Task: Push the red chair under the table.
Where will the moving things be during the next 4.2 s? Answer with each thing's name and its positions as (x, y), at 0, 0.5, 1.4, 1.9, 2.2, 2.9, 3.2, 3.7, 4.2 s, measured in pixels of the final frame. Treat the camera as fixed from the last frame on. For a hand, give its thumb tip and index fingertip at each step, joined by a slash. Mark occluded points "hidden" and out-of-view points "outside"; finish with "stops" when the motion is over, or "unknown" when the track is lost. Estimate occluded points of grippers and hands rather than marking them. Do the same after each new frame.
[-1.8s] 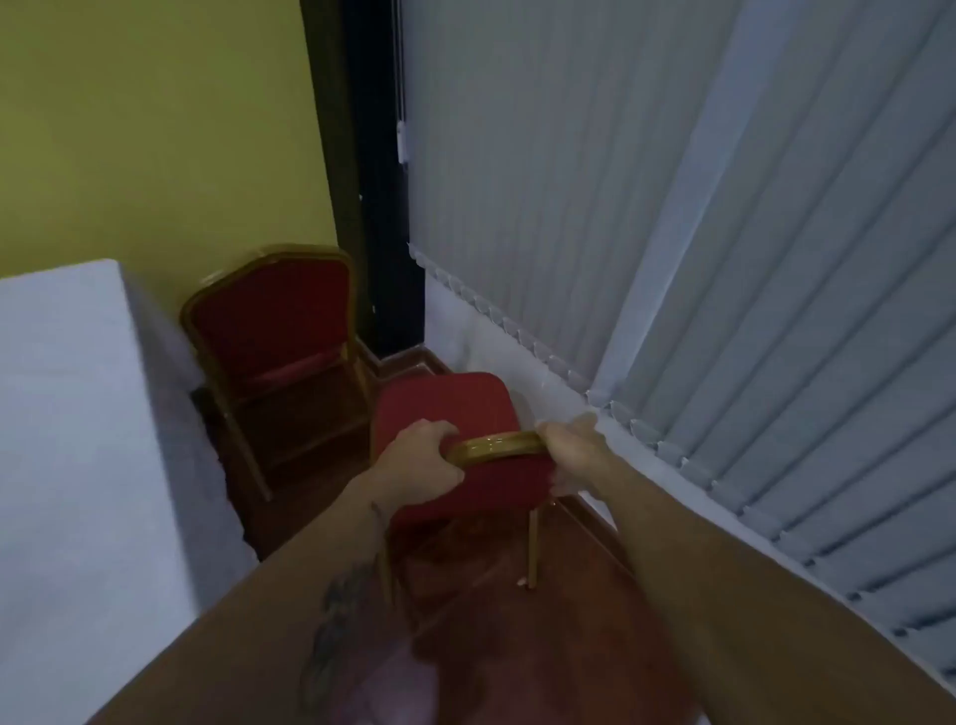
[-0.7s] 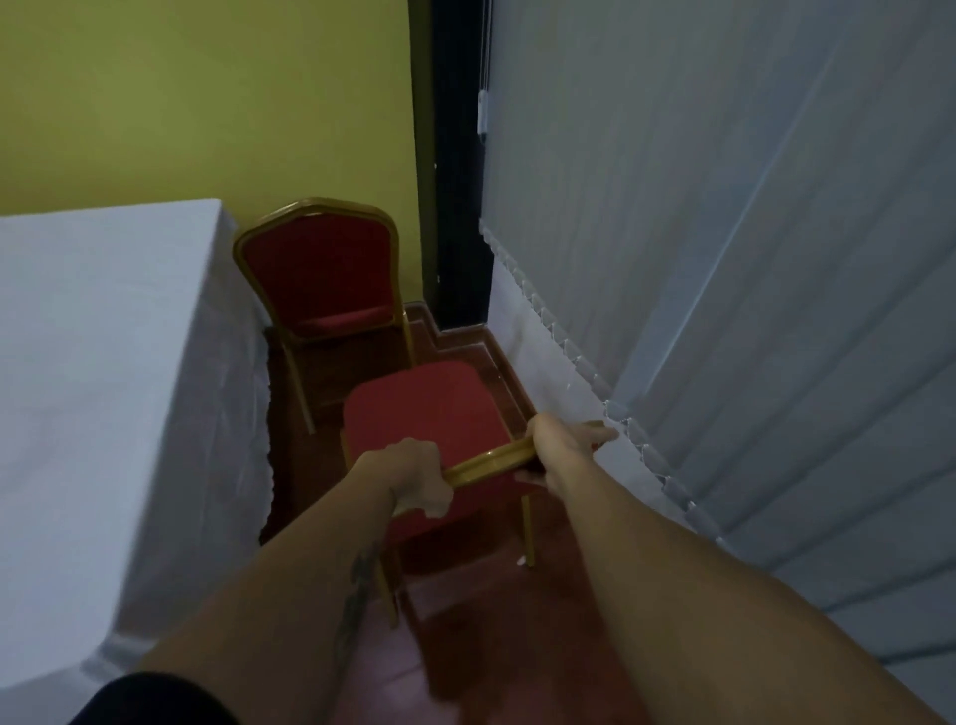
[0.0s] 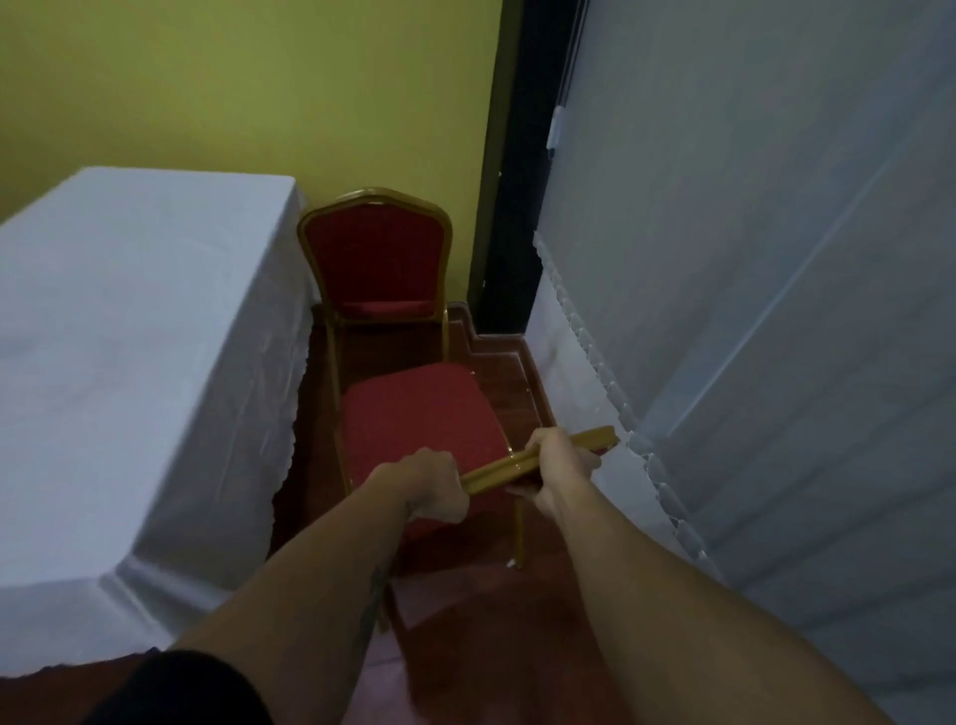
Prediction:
red padded chair with gold frame: (441, 460) (405, 474) (341, 473) (326, 444) (324, 437) (346, 424) (378, 373) stops
left hand: (455, 508)/(452, 503) (494, 516)/(476, 508) (457, 452)/(430, 452) (441, 394)/(418, 400) (435, 375)/(417, 380) (416, 318)/(391, 323) (403, 230)/(398, 234) (384, 188)/(368, 177) (363, 205)/(358, 207)
right hand: (526, 453)/(552, 441) (524, 426)/(527, 409) (452, 370)/(453, 365) (424, 329)/(416, 329) (414, 314)/(405, 311) (409, 269)/(412, 278) (444, 215)/(439, 206) (421, 202)/(417, 190) (425, 217)/(414, 214)

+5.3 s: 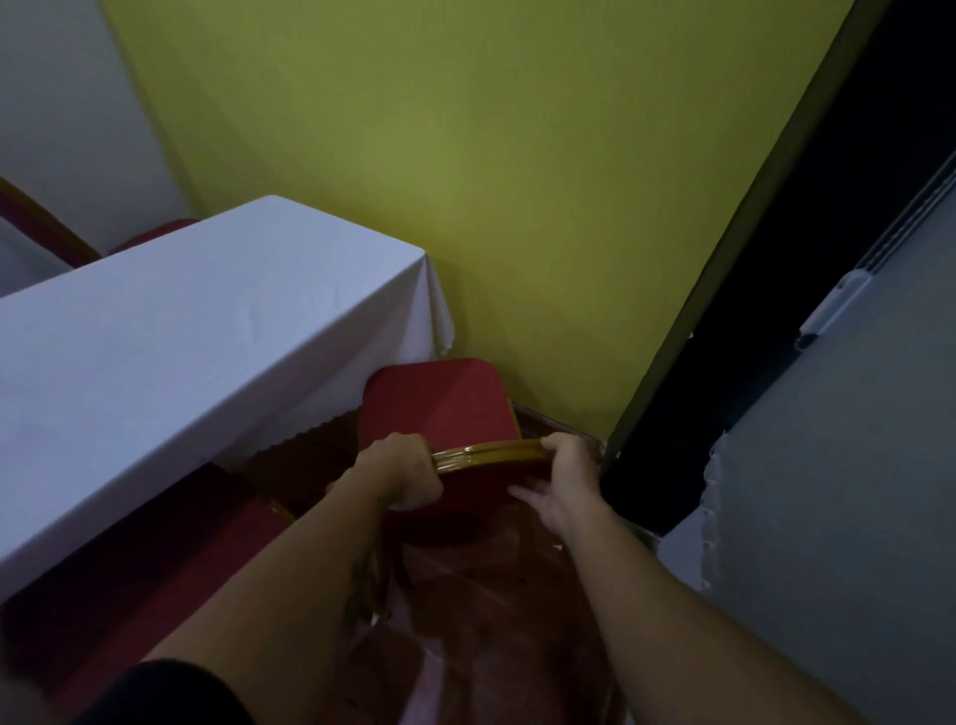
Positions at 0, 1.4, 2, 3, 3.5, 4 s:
red padded chair with gold frame: (456, 456) (477, 437) (394, 443) (363, 414) stops
left hand: (432, 487)/(432, 472) (523, 484)/(509, 473) (476, 471)/(457, 465) (414, 406)/(413, 389) (408, 389)/(406, 371) (405, 400)/(403, 381)
right hand: (531, 443)/(535, 443) (595, 392)/(597, 392) (514, 368)/(515, 365) (442, 319)/(456, 323) (428, 320)/(436, 326) (433, 324)/(451, 324)

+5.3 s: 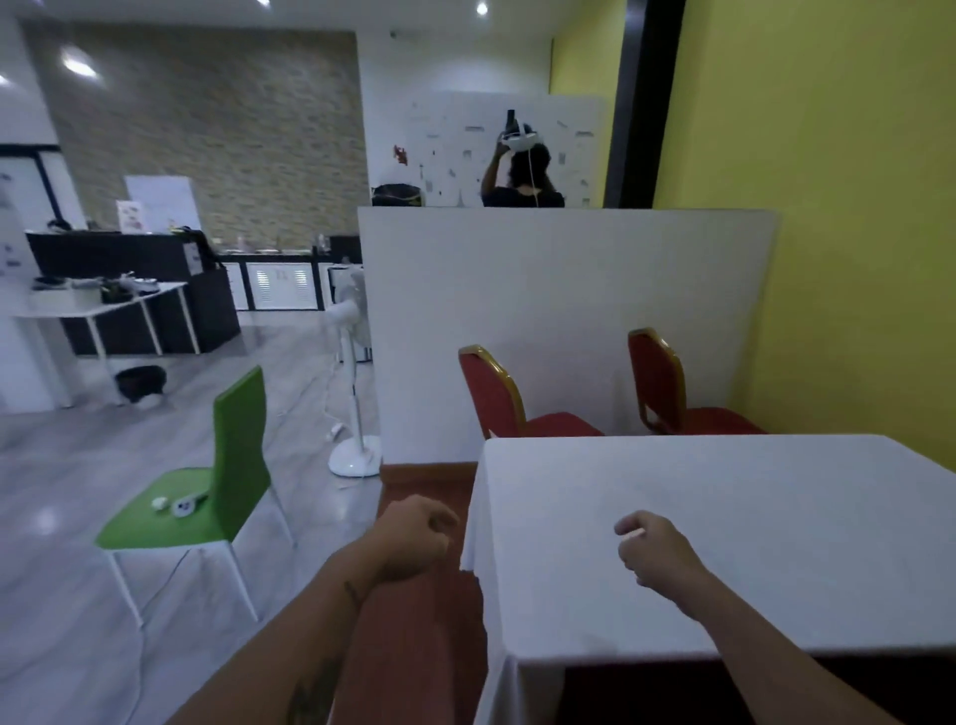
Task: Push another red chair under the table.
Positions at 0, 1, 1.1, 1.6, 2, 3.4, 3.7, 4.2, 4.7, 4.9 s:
red padded chair with white legs: (511, 411) (511, 411) (511, 411) (506, 407) (519, 420) (573, 447) (573, 456) (572, 472) (591, 487) (597, 494)
left hand: (435, 541)/(456, 524) (407, 343)/(412, 346) (418, 337)/(419, 342) (461, 335)/(459, 340) (482, 348)/(469, 358) (525, 346)/(530, 351) (533, 347)/(541, 344) (542, 350)/(552, 346) (559, 352)/(577, 353) (566, 354)/(585, 351)
right hand: (634, 549)/(617, 537) (481, 374)/(480, 371) (482, 371)/(482, 370) (493, 371)/(502, 369) (489, 380)/(498, 380) (503, 366)/(513, 374) (502, 359)/(513, 366) (504, 359)/(513, 367) (522, 362)/(540, 372) (526, 363)/(544, 374)

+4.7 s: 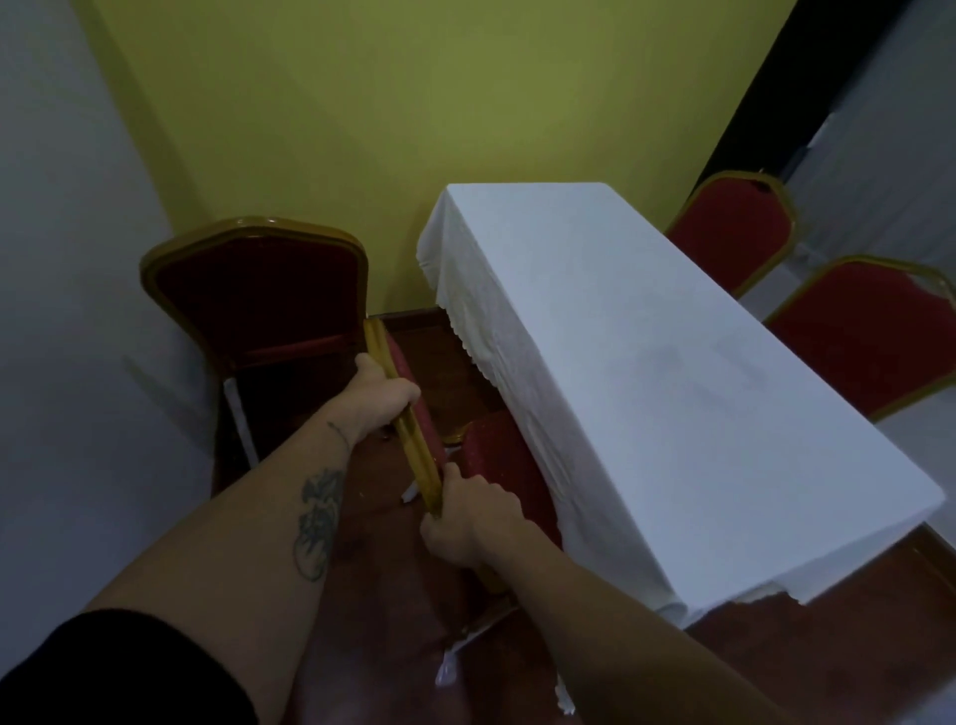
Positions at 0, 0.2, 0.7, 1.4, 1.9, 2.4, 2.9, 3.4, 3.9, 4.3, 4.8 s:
red padded chair with white legs: (456, 463) (465, 459) (451, 439) stops
red padded chair with white legs: (272, 321) (272, 321) (272, 321) (290, 313) (294, 317) (299, 328) (317, 332) (328, 342) (365, 344) (392, 342) (403, 341)
left hand: (414, 397)/(375, 365) (428, 383)/(377, 347) (394, 327)/(390, 335) (242, 257)/(239, 243) (227, 250)/(243, 231) (225, 263)/(236, 253) (215, 263)/(200, 248) (259, 257)/(217, 270) (250, 249)/(207, 251) (288, 223)/(275, 233) (315, 210)/(301, 213)
right hand: (424, 513)/(449, 467) (433, 500)/(457, 455) (442, 395)/(452, 367) (342, 259)/(340, 227) (305, 260)/(300, 214) (307, 260)/(305, 239) (289, 272)/(316, 263) (313, 297)/(322, 283) (282, 302)/(301, 288) (287, 287)/(305, 267) (298, 260)/(325, 247)

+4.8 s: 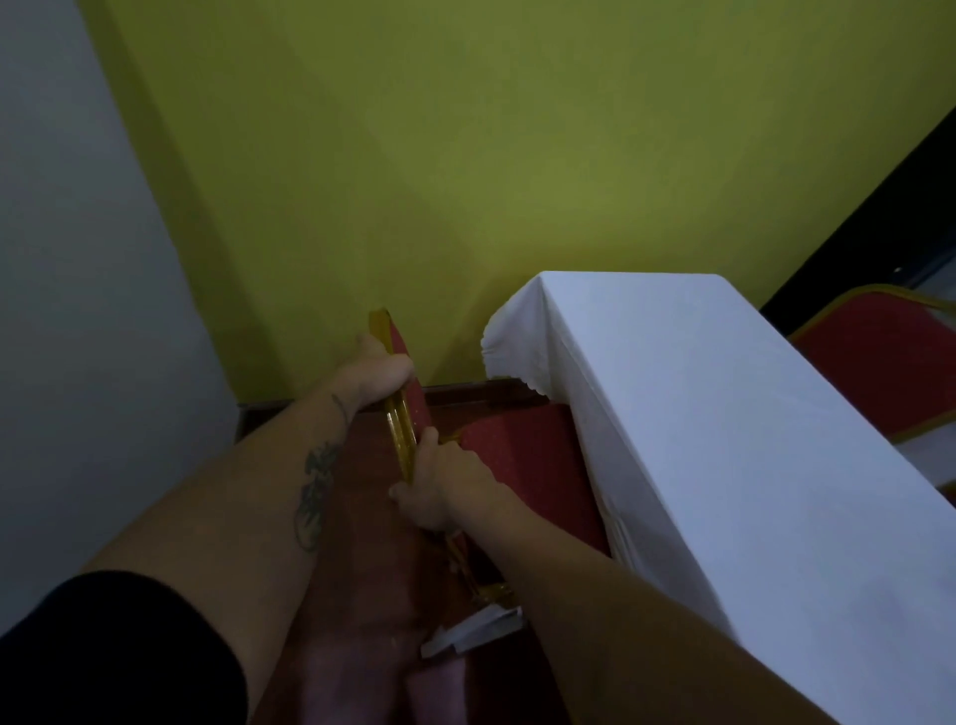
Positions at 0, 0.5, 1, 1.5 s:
red padded chair with white legs: (539, 660) (539, 660) outside outside
red padded chair with white legs: (463, 456) (510, 439) (513, 461) (519, 457)
left hand: (415, 378)/(384, 362) (457, 364)/(412, 322) (484, 424)/(432, 367) (493, 421)/(438, 359)
right hand: (392, 485)/(427, 443) (451, 450)/(475, 432) (505, 619)/(542, 614) (526, 575)/(547, 563)

